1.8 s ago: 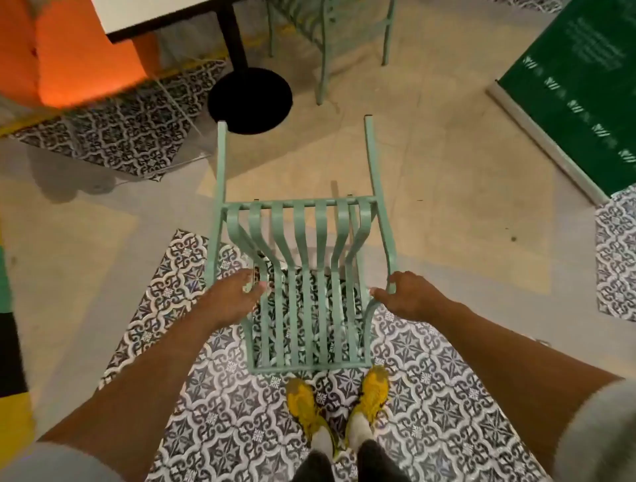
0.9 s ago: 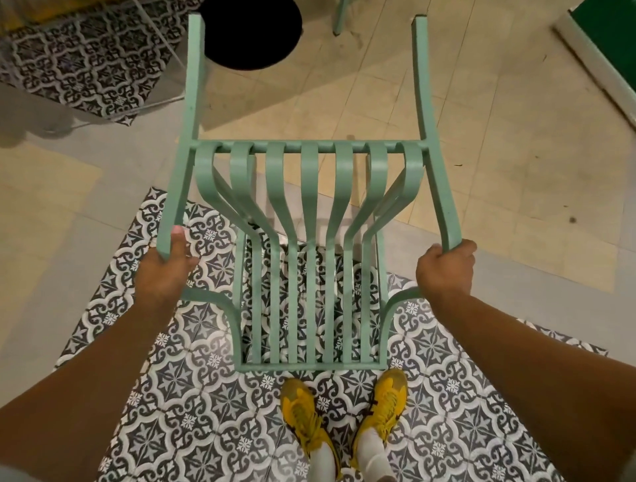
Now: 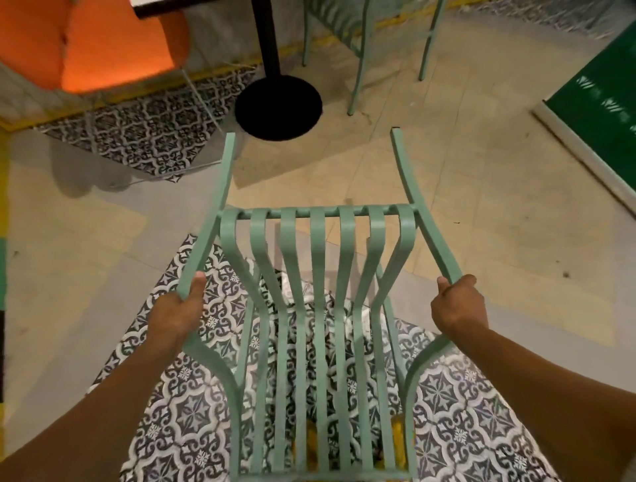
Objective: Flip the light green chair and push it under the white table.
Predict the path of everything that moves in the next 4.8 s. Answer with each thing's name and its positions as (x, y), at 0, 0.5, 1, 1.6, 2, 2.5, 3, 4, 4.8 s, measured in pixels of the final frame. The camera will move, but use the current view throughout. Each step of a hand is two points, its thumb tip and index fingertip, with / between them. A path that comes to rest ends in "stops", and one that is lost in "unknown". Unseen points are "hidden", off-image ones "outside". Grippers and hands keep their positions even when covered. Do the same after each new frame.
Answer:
light green slatted metal armchair: (319, 293) (326, 310) (328, 301) (325, 300) (325, 289) (332, 307) (337, 328) (340, 328) (346, 328)
left hand: (201, 269)/(201, 312) (196, 241)/(179, 280) (199, 219)/(175, 245) (198, 203)/(194, 232) (213, 278)/(218, 302) (208, 315)/(212, 332) (210, 314)/(213, 323) (219, 369)/(211, 396) (233, 330)/(214, 336)
right hand: (442, 277)/(454, 287) (461, 240)/(478, 249) (464, 277)/(464, 295) (446, 319)/(449, 330) (446, 288)/(448, 303) (459, 300)/(461, 316) (458, 298)/(460, 320) (466, 341)/(483, 369) (468, 303)/(486, 330)

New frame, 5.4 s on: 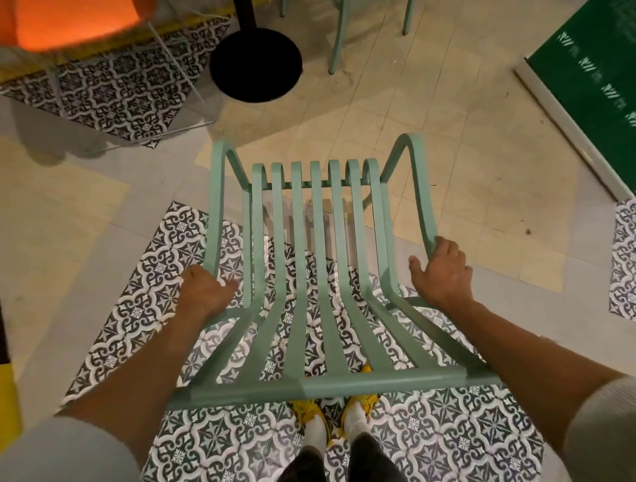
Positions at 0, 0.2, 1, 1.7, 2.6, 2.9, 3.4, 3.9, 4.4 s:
light green slatted metal armchair: (321, 278) (320, 273) (323, 289) (389, 232) (391, 182) (381, 160) (360, 126) (350, 91) (343, 38)
left hand: (237, 280)/(196, 271) (248, 300)/(227, 288) (257, 400)/(269, 367) (340, 354)/(345, 319) (367, 287)/(358, 258) (361, 257)/(354, 239) (339, 205)/(332, 199) (332, 168)/(328, 158) (306, 105)/(308, 105)
right hand: (414, 256)/(435, 246) (396, 277)/(402, 267) (381, 427)/(424, 371) (502, 301)/(478, 287) (505, 230)/(485, 227) (502, 201)/(471, 196) (473, 172)/(451, 160) (452, 120)/(444, 122) (434, 61)/(428, 66)

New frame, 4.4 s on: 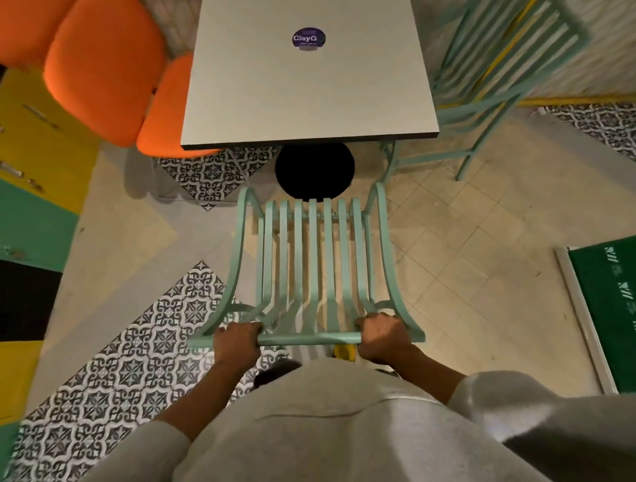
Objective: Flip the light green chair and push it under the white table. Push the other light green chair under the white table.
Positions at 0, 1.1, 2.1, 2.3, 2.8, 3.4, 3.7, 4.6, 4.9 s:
light green slatted metal armchair: (313, 278) (302, 225) (302, 213) (302, 212) (302, 210) (347, 210) stops
left hand: (250, 339)/(261, 327) (249, 268)/(253, 262) (250, 248)/(256, 243) (252, 249)/(255, 244) (257, 249)/(255, 243) (340, 259)/(326, 219) (464, 285)/(447, 240) (584, 245)/(541, 223) (576, 198)/(529, 187)
right hand: (362, 341)/(364, 333) (348, 267)/(342, 254) (348, 252)/(347, 240) (347, 252)/(348, 241) (347, 251)/(348, 244) (395, 254)/(406, 228) (516, 282)/(532, 261) outside (628, 210)/(631, 202)

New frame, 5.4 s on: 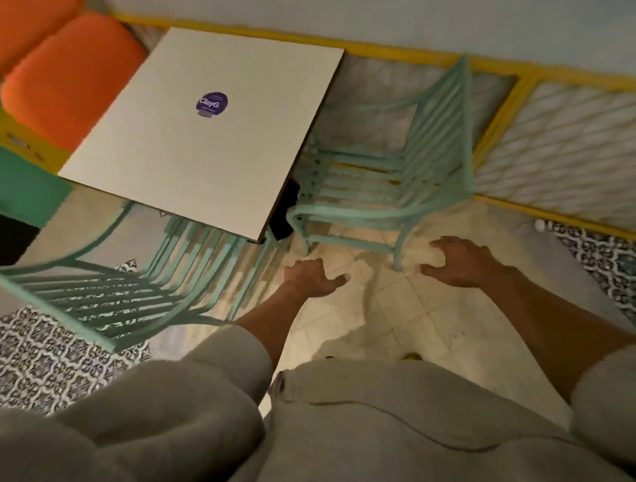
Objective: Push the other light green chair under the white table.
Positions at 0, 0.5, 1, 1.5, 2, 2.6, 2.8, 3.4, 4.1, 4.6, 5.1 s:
light green slatted metal armchair: (388, 174) (388, 174) (388, 174) (392, 162) (403, 161) (387, 159) (383, 158) (379, 154) (381, 151) (369, 167) (369, 167)
left hand: (350, 276)/(316, 264) (396, 203)/(362, 204) (424, 140)/(388, 159) (484, 149)/(452, 171) (470, 176)/(452, 175) (439, 176)/(426, 168) (434, 173)/(421, 168) (429, 171)/(416, 167) (430, 169)/(417, 165) (445, 155)/(389, 175) (411, 254)/(352, 292)
right hand: (411, 268)/(432, 241) (458, 145)/(466, 125) (447, 85)/(444, 76) (450, 97)/(439, 99) (504, 102)/(475, 106) (464, 98)/(456, 99) (459, 93)/(450, 99) (452, 97)/(443, 100) (451, 91)/(445, 97) (453, 126)/(408, 120) (392, 227)/(354, 215)

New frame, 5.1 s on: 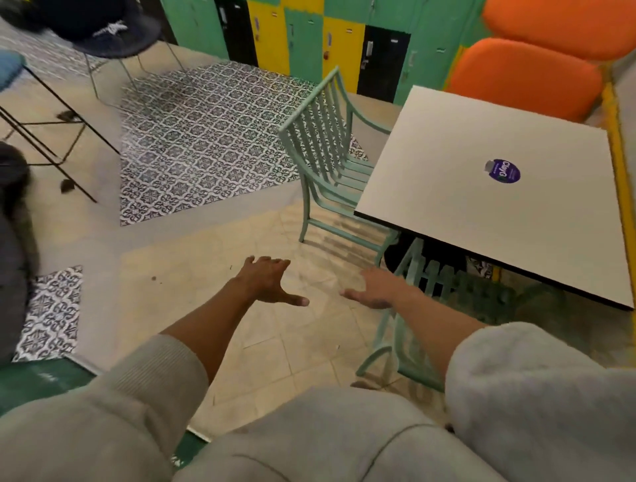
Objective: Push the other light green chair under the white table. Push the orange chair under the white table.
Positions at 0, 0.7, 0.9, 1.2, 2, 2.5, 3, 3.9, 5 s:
light green slatted metal armchair: (338, 169) (338, 169) (338, 169) (338, 169) (338, 169) (341, 148) (342, 148) outside outside
left hand: (310, 302)/(289, 259) (239, 184)/(227, 180) (220, 154)/(211, 152) (209, 140)/(205, 138) (291, 70)/(309, 66) (310, 80)/(335, 90) (317, 81)/(320, 92) (311, 63)/(337, 65) outside
right hand: (339, 291)/(362, 270) (288, 182)/(304, 181) (281, 129)/(303, 146) (272, 103)/(302, 126) (296, 81)/(320, 105) (293, 109)/(301, 124) (286, 112)/(294, 120) (302, 72)/(317, 96) outside

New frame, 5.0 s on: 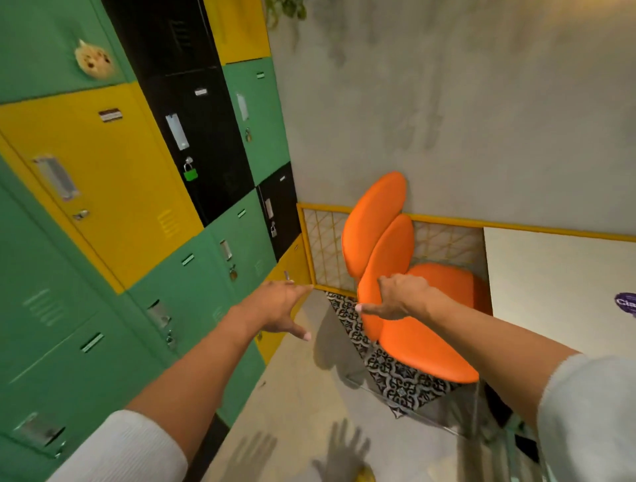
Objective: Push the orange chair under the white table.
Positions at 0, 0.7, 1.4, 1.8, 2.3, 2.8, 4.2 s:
orange padded chair: (397, 278) (397, 278) (397, 278) (399, 257) stops
left hand: (311, 336)/(311, 280) (323, 213)/(343, 190) (354, 189)/(383, 194) (358, 194)/(375, 194) (358, 195)/(371, 190) (361, 195)/(372, 188) (357, 195)/(379, 196)
right hand: (354, 306)/(386, 287) (328, 210)/(352, 205) (342, 190)/(372, 203) (346, 200)/(356, 216) (350, 204)/(357, 219) (351, 204)/(360, 221) (350, 210)/(369, 219)

